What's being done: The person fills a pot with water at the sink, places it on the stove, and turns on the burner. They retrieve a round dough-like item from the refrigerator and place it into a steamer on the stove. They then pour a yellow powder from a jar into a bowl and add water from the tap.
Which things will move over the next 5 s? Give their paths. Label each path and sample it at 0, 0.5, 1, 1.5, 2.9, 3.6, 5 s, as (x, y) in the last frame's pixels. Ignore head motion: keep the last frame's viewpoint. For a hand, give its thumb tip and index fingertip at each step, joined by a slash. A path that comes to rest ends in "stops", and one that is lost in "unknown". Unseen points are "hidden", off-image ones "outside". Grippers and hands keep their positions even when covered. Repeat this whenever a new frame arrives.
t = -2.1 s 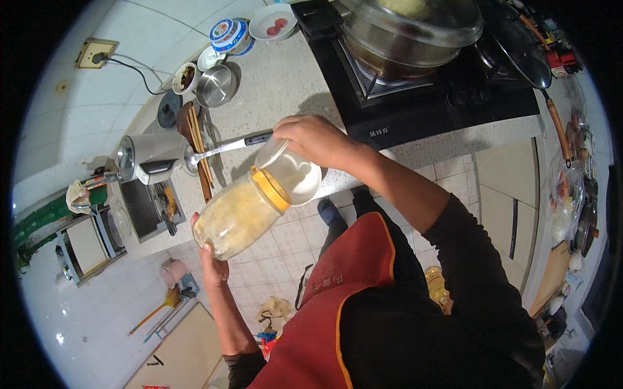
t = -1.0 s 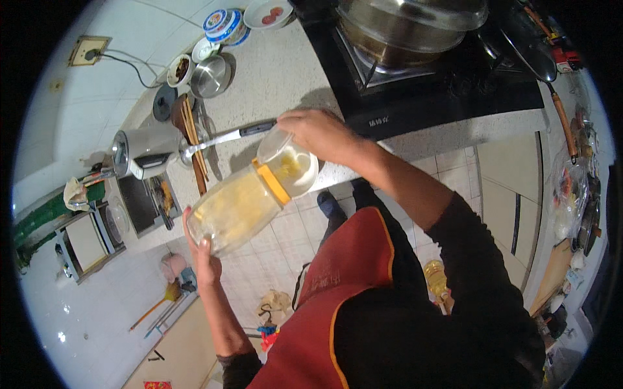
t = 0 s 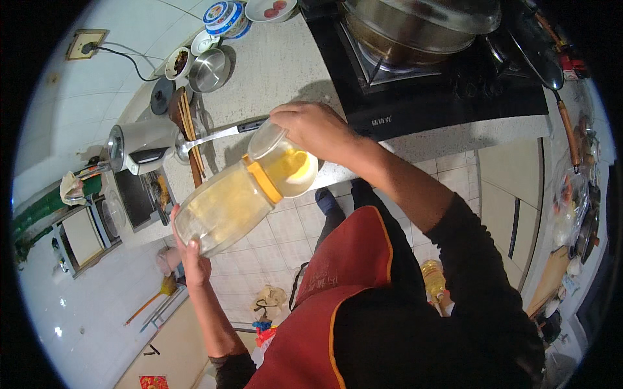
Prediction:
clear jar of yellow powder with orange collar: (226, 206) (227, 205) (227, 206) (228, 207) (380, 322) outside outside
clear round jar lid: (268, 138) (269, 138) (265, 137) (267, 138) (414, 351) outside outside
left hand: (193, 243)/(179, 208) (194, 238)/(178, 204) (195, 239)/(185, 205) (199, 241)/(183, 206) (319, 254)/(355, 239) (456, 386)/(456, 376) (410, 368)/(411, 365)
right hand: (284, 130)/(276, 120) (289, 129)/(279, 121) (286, 127)/(273, 117) (287, 128)/(277, 121) (378, 346)/(435, 331) outside outside

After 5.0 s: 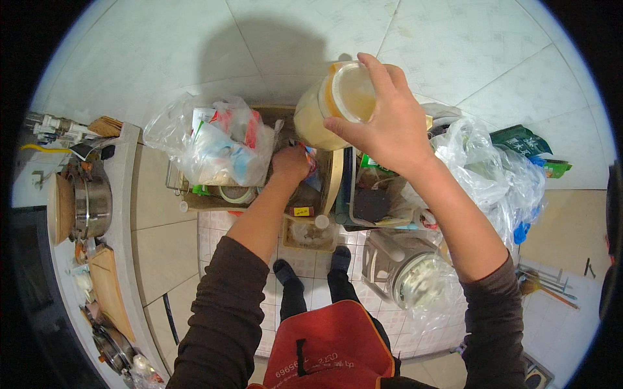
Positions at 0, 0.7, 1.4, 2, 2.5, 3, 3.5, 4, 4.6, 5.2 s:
clear jar of yellow powder with orange collar: (331, 109) (279, 129) (288, 140) (270, 149) (270, 149) hidden hidden hidden hidden hidden
clear round jar lid: (356, 93) (296, 112) (297, 134) (297, 137) (298, 140) hidden hidden hidden hidden hidden
clear plastic bag with red and blue packets: (219, 142) (219, 142) (219, 142) (219, 142) (207, 143) (262, 123) (265, 117) (284, 213) hidden hidden
left hand: (304, 160)/(300, 160) (327, 203)/(329, 194) (330, 194)/(331, 181) (257, 318)/(254, 307) (249, 353)/(243, 345) (278, 372)/(273, 368) outside/(316, 387) outside/(362, 384) (412, 388)/(413, 375) (448, 352)/(448, 344)
right hand: (337, 122)/(365, 59) (296, 135)/(307, 82) (296, 158)/(302, 111) (282, 135)/(270, 126) (258, 165)/(249, 130) (319, 127)/(311, 107) (321, 117)/(323, 89) (325, 329)/(313, 326) outside outside

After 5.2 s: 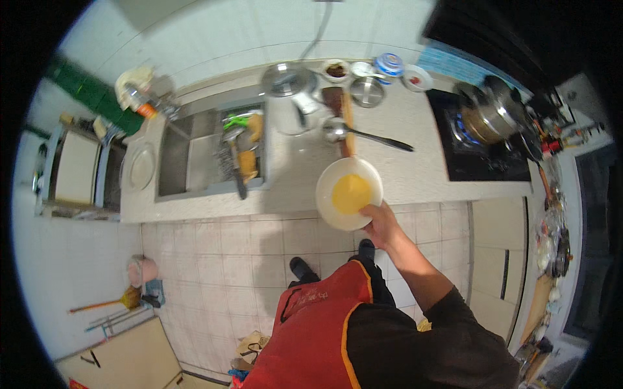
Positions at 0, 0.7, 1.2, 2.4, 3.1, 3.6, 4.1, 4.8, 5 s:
white bowl: (349, 193) (172, 151) (149, 119) (156, 109) (157, 114) (160, 117) (201, 135) (292, 168) (296, 167)
left hand: (270, 337)/(271, 338) (174, 223)/(177, 219) (178, 106)/(179, 98) (189, 106)/(193, 104) (196, 104)/(197, 106) (183, 101)/(185, 99) (160, 182)/(163, 176) (179, 233)/(181, 226) (173, 229)/(175, 224)
right hand: (363, 207)/(357, 191) (200, 147)/(199, 158) (176, 118)/(177, 126) (180, 112)/(181, 116) (182, 116)/(183, 123) (186, 119)/(185, 125) (233, 148)/(233, 151) (318, 187)/(312, 187) (320, 184)/(314, 185)

